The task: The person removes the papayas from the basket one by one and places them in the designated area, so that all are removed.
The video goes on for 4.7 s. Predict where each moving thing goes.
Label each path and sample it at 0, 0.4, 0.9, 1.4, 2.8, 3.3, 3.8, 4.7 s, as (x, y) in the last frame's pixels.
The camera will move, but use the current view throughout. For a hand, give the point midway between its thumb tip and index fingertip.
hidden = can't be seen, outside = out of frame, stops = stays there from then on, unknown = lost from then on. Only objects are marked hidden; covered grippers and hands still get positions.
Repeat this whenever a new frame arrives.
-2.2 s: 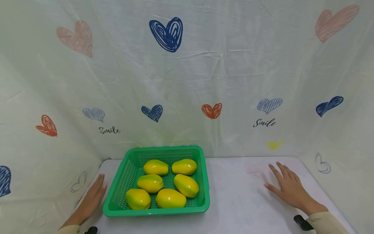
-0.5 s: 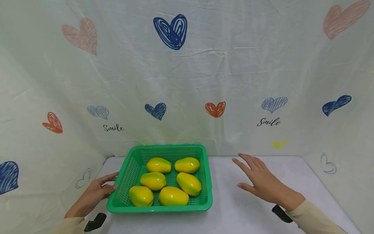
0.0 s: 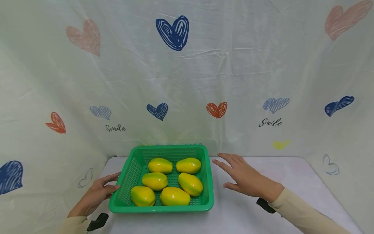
yellow-green papaya: (175, 196) (175, 196) (175, 196) (175, 196) (175, 196) (173, 199) (175, 198) (189, 181)
right hand: (217, 175) (204, 178) (188, 184) (175, 192) (171, 205) (170, 203) (170, 201) (184, 188)

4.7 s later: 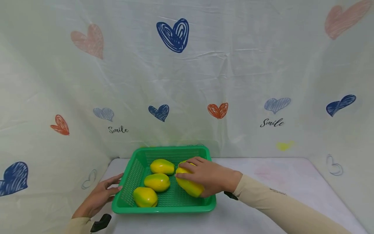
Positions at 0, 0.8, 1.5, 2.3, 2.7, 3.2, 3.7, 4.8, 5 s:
yellow-green papaya: (191, 182) (230, 172) (248, 173) (250, 172) (251, 173) (251, 173) (250, 173) stops
right hand: (186, 188) (225, 177) (244, 176) (246, 175) (247, 175) (247, 175) (247, 176) (243, 172) (240, 171)

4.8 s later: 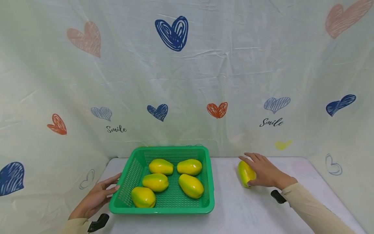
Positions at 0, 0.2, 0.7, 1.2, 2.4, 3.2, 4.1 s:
right hand: (242, 172) (239, 171) (220, 173) (204, 176) (187, 186) (184, 190) (188, 193)

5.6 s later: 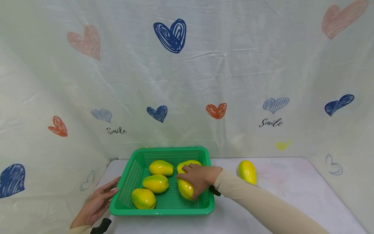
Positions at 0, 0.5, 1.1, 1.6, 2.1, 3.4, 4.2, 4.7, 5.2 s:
yellow-green papaya: (187, 187) (195, 178) (213, 176) (228, 177) (241, 180) (267, 175) (265, 174) stops
right hand: (181, 191) (189, 181) (208, 178) (223, 180) (237, 185) (265, 180) (263, 179) stops

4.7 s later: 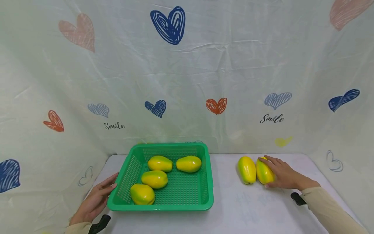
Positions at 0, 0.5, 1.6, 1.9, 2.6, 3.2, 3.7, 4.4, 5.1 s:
right hand: (262, 175) (262, 175) (262, 173) (258, 170) (244, 169) (224, 168) (206, 167) (189, 165) (182, 167)

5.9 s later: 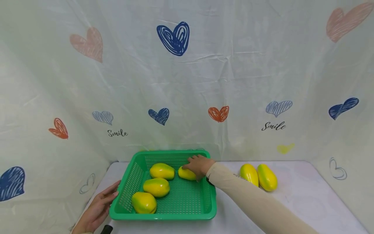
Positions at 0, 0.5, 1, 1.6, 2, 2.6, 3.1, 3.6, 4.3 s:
yellow-green papaya: (189, 172) (189, 180) (191, 184) (193, 188) (188, 182) (197, 179) (212, 184) (236, 189) (263, 194)
right hand: (187, 177) (189, 185) (187, 188) (187, 192) (184, 189) (191, 186) (206, 190) (230, 194) (258, 199)

